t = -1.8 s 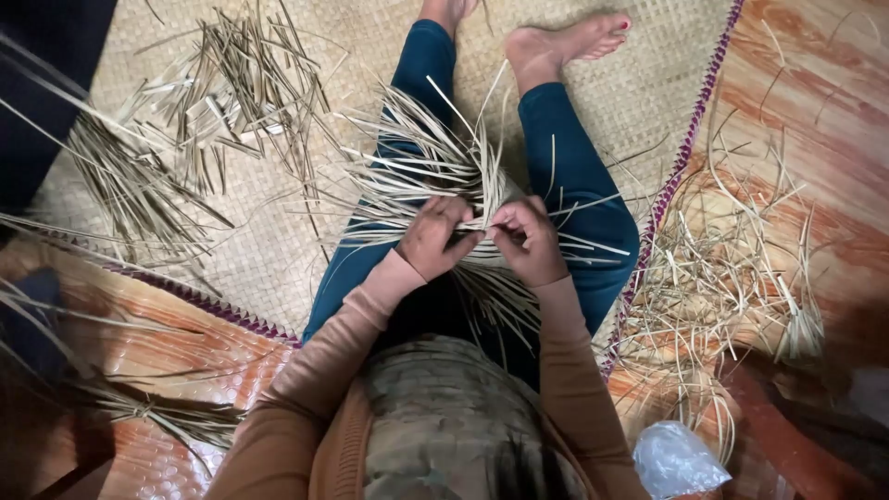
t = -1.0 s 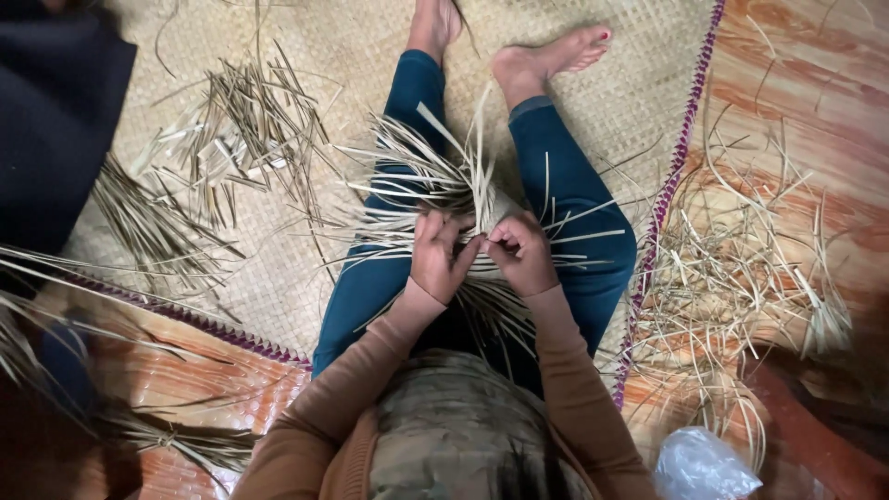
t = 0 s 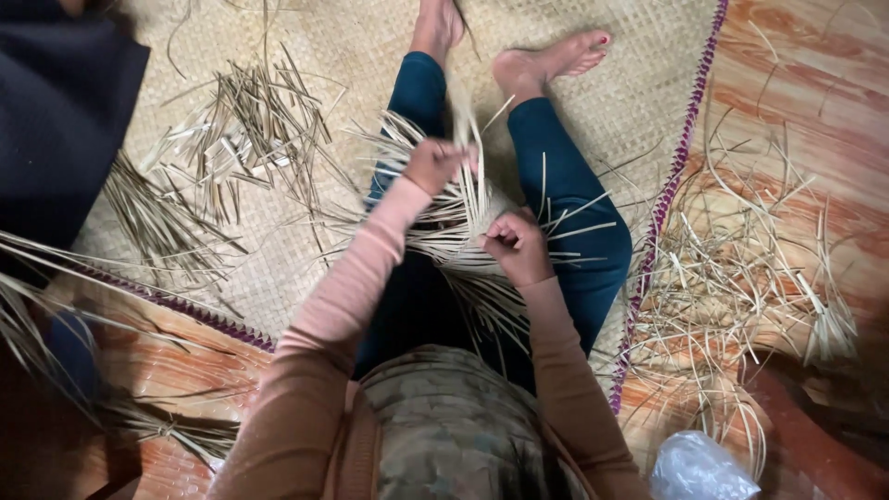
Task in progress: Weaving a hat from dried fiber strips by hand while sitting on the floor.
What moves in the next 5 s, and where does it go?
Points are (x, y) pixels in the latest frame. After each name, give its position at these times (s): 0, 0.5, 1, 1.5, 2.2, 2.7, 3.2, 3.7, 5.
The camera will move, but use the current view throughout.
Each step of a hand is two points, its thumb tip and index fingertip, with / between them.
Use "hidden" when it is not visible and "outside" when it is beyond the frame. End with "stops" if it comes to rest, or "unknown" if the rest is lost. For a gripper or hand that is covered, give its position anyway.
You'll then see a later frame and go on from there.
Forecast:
left hand: (474, 156)/(469, 166) (477, 246)/(474, 233) (475, 238)/(470, 231) (479, 232)/(478, 228) (478, 236)/(474, 232) (472, 223)/(478, 216) (470, 245)/(464, 230) (469, 243)/(466, 236) (477, 232)/(468, 232)
right hand: (481, 243)/(491, 238) (476, 242)/(483, 230) (476, 242)/(479, 228) (480, 238)/(486, 226) (478, 245)/(479, 240) (477, 245)/(476, 238) (472, 247)/(479, 223) (472, 243)/(476, 233) (479, 238)/(484, 236)

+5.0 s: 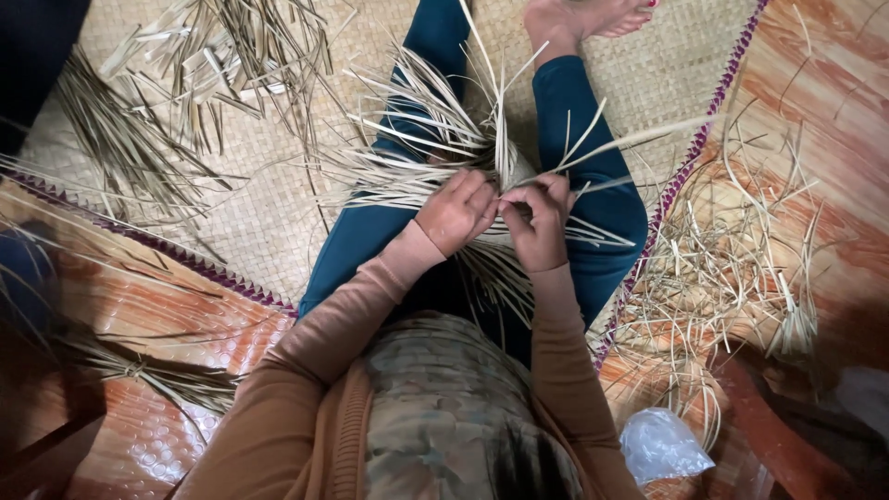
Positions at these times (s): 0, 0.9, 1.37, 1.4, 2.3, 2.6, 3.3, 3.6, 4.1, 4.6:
left hand: (501, 199)/(490, 198) (498, 188)/(497, 173) (496, 195)/(496, 186) (495, 196)/(493, 189) (495, 200)/(496, 198) (497, 203)/(495, 199) (511, 198)/(497, 192) (506, 189)/(495, 187) (499, 191)/(488, 178) (498, 194)/(498, 189)
right hand: (497, 206)/(503, 204) (600, 164)/(617, 137) (491, 206)/(499, 200) (492, 207)/(499, 201) (502, 203)/(504, 196) (504, 208)/(505, 202) (504, 196)/(515, 197) (509, 193)/(518, 193) (498, 197)/(512, 191) (499, 201)/(508, 190)

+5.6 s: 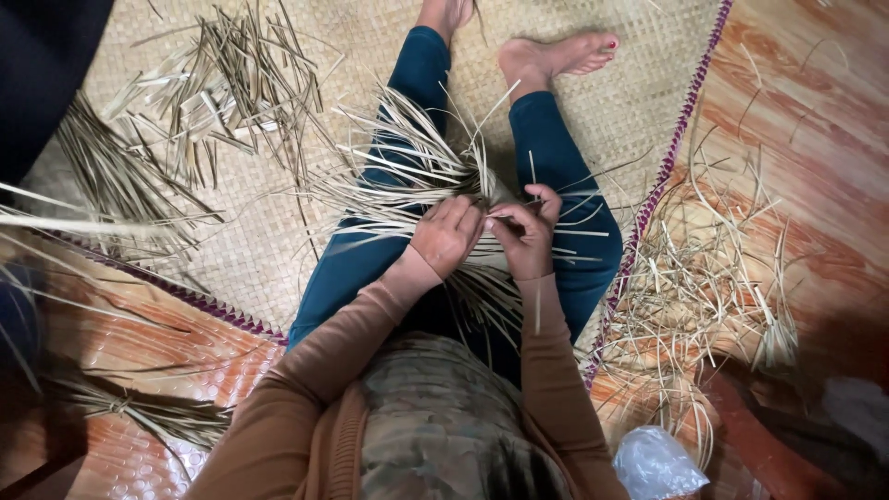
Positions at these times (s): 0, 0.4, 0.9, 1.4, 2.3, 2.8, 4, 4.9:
left hand: (486, 216)/(477, 214) (494, 205)/(483, 203) (481, 198)/(481, 193) (487, 216)/(486, 203) (483, 219)/(483, 216) (492, 198)/(484, 192) stops
right hand: (487, 220)/(492, 216) (492, 210)/(498, 208) (489, 214)/(495, 205) (484, 213)/(495, 204) (487, 215)/(495, 204) (493, 206)/(499, 202) (490, 209)/(497, 204) (493, 202)/(497, 196)

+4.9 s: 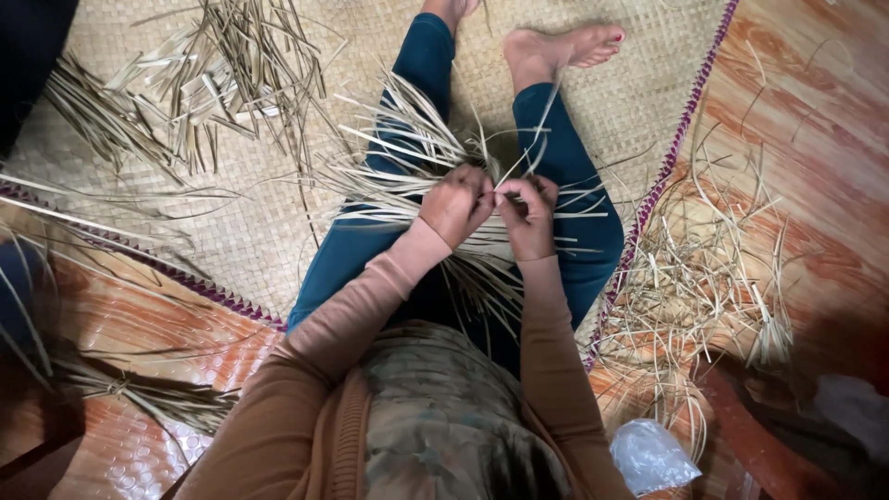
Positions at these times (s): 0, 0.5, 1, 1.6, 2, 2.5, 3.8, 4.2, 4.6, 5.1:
left hand: (492, 199)/(485, 192) (485, 187)/(468, 186) (404, 200)/(393, 194) (491, 191)/(482, 181) (485, 194)/(484, 187) (490, 195)/(488, 192) (488, 132)/(491, 139) (493, 203)/(492, 197) (489, 194)/(490, 189) (496, 208)/(492, 194)
right hand: (495, 199)/(499, 192) (492, 200)/(500, 198) (485, 202)/(495, 200) (492, 195)/(497, 190) (554, 180)/(580, 148) (506, 194)/(529, 179) (488, 199)/(497, 192) (493, 204)/(497, 195) (492, 205)/(496, 198) (498, 198)/(503, 189)

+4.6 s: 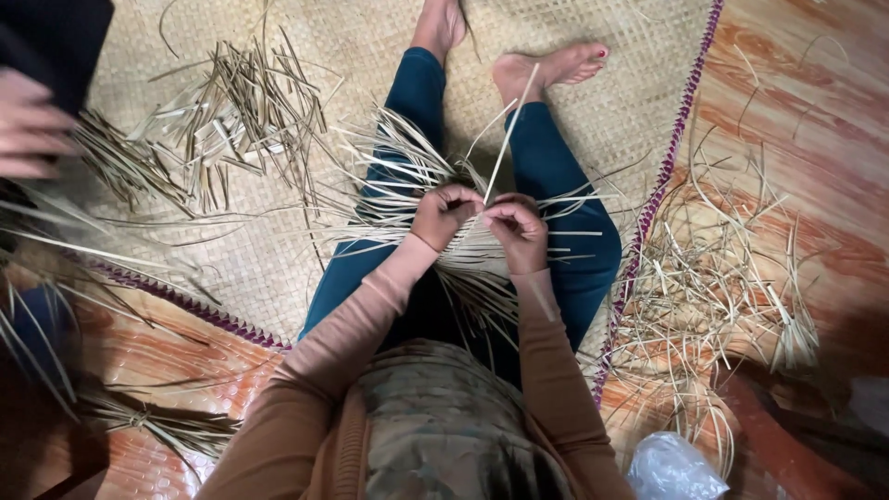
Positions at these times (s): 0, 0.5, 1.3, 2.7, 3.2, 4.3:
left hand: (481, 210)/(481, 205) (487, 222)/(482, 210) (486, 199)/(481, 193) (482, 220)/(453, 219) (458, 271)/(447, 231) (470, 264)/(457, 243)
right hand: (484, 220)/(488, 213) (490, 213)/(494, 204) (487, 212)/(497, 212) (486, 219)/(512, 223) (509, 245)/(532, 232) (462, 251)/(473, 239)

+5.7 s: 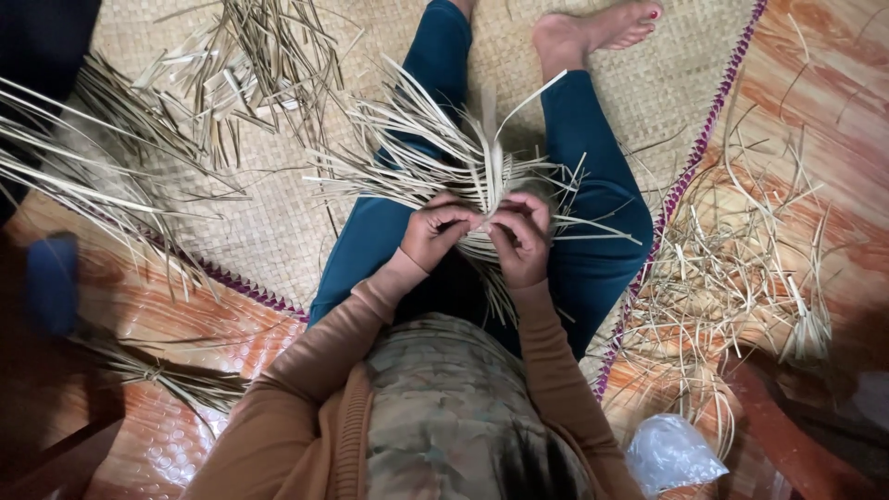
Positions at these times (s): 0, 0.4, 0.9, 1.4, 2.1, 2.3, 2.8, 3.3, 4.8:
left hand: (475, 226)/(477, 222) (479, 222)/(478, 216) (484, 233)/(486, 229) (486, 221)/(481, 215) (399, 222)/(386, 222) (327, 212)/(309, 210) (479, 221)/(476, 206) (483, 221)/(480, 206) (485, 224)/(485, 213)
right hand: (484, 224)/(487, 218) (484, 230)/(479, 231) (488, 221)/(485, 210) (482, 221)/(493, 223) (493, 214)/(505, 214) (489, 218)/(500, 216) (485, 221)/(499, 215) (498, 208)/(500, 217) (486, 224)/(493, 210)

